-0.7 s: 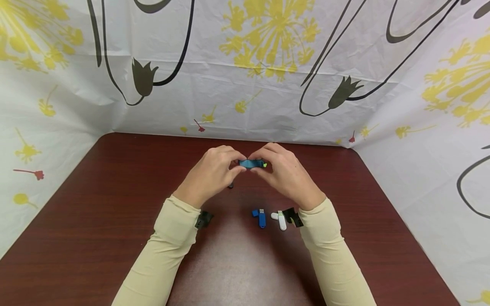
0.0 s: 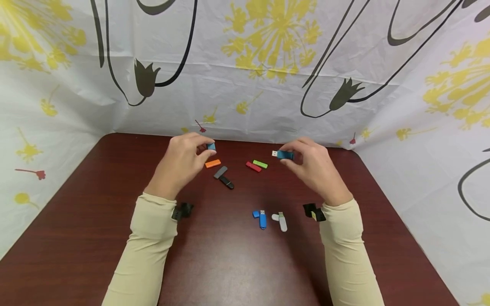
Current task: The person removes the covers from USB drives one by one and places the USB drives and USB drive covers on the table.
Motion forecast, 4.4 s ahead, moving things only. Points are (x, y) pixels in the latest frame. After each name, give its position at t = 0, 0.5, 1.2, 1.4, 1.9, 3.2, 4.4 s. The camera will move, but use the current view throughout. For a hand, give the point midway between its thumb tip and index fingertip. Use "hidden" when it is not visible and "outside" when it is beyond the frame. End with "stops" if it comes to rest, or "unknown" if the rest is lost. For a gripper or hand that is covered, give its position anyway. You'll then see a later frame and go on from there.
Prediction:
teal USB drive: (285, 155) (273, 160) (248, 181) hidden hidden (240, 224) (242, 219)
teal USB cap: (211, 147) (224, 152) (227, 154) (228, 155) (232, 157) (234, 159) (232, 193)
left hand: (220, 149) (232, 155) (235, 157) (236, 158) (239, 160) (241, 162) (238, 196)
right hand: (286, 157) (277, 163) (255, 190) (250, 197) (249, 209) (245, 218) (274, 168)

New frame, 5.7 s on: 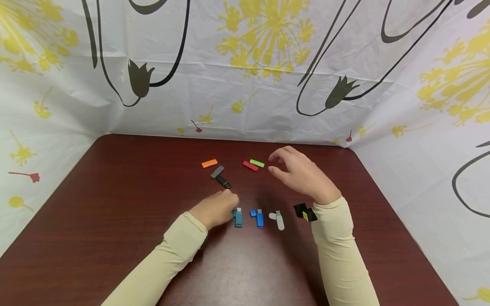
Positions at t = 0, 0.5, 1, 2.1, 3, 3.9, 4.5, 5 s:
red USB drive: (253, 167) (253, 167) (253, 167) (253, 167) (249, 166) (254, 185) (253, 185) (262, 175)
red USB cap: (245, 163) (245, 163) (245, 163) (245, 163) (245, 164) (246, 182) (249, 182) (256, 173)
left hand: (237, 213) (240, 208) (231, 177) (232, 155) (227, 154) (224, 156) (227, 157) (230, 158)
right hand: (275, 165) (276, 163) (276, 162) (259, 148) (251, 169) (256, 183) (261, 186) (266, 177)

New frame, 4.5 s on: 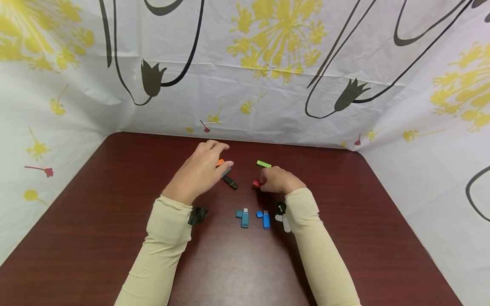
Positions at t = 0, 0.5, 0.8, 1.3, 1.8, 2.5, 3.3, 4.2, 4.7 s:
red USB drive: (260, 185) (269, 176) (265, 172) (263, 170) (261, 169) (264, 168) (265, 169) (293, 168) (291, 175)
red USB cap: (256, 183) (263, 174) (256, 170) (251, 170) (249, 168) (252, 168) (253, 169) (225, 155) (233, 159)
left hand: (235, 157) (238, 158) (247, 163) (259, 173) (257, 171) (260, 171) (261, 171) (234, 158) (241, 161)
right hand: (267, 187) (274, 179) (269, 173) (264, 171) (262, 171) (265, 172) (267, 172) (295, 170) (296, 177)

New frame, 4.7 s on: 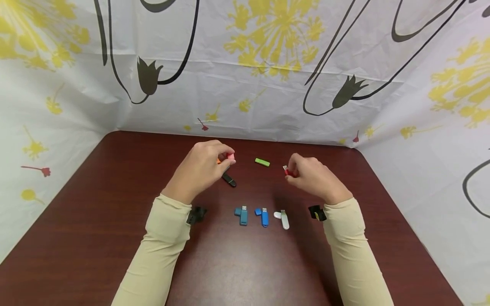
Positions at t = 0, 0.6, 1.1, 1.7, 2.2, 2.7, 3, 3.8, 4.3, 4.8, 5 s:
red USB drive: (289, 173) (286, 190) (283, 203) stops
red USB cap: (231, 157) (235, 159) (237, 160) (253, 173) (270, 180) (275, 192) stops
left hand: (239, 159) (242, 162) (244, 165) (261, 178) (277, 183) (279, 191) (278, 193) (278, 186) (260, 153) (253, 146) (252, 146)
right hand: (294, 175) (289, 193) (285, 200) (283, 190) (288, 159) (284, 157) (283, 158) (285, 154) (279, 147) (269, 159) (268, 164)

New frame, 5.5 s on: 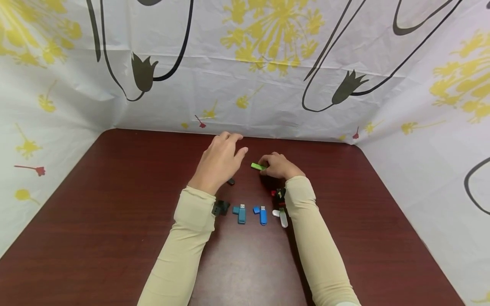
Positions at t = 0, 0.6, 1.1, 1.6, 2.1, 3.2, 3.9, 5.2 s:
green USB drive: (260, 167) (258, 179) (258, 172) (256, 166) (256, 162) (260, 162) (273, 157) hidden
green USB cap: (253, 165) (252, 178) (251, 172) (248, 165) (246, 162) (249, 162) (228, 151) (235, 156)
left hand: (250, 143) (248, 144) (248, 146) (253, 164) (254, 165) (257, 164) (237, 155) (244, 158)
right hand: (264, 168) (264, 179) (265, 174) (263, 168) (260, 165) (262, 166) (278, 160) (265, 194)

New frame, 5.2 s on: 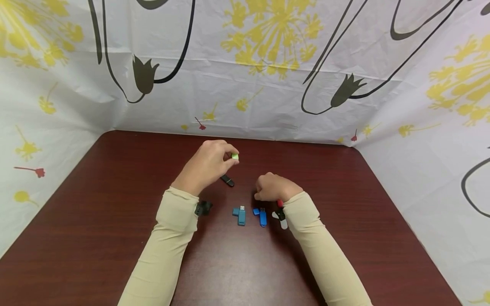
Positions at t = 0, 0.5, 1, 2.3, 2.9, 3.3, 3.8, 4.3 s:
green USB cap: (235, 157) (237, 157) (236, 156) (256, 193) stops
left hand: (244, 160) (245, 162) (244, 159) (262, 195) (261, 195) (262, 193) (252, 165) (229, 147)
right hand: (265, 196) (265, 201) (267, 191) (274, 172) (274, 172) (274, 172) (276, 170) (268, 163)

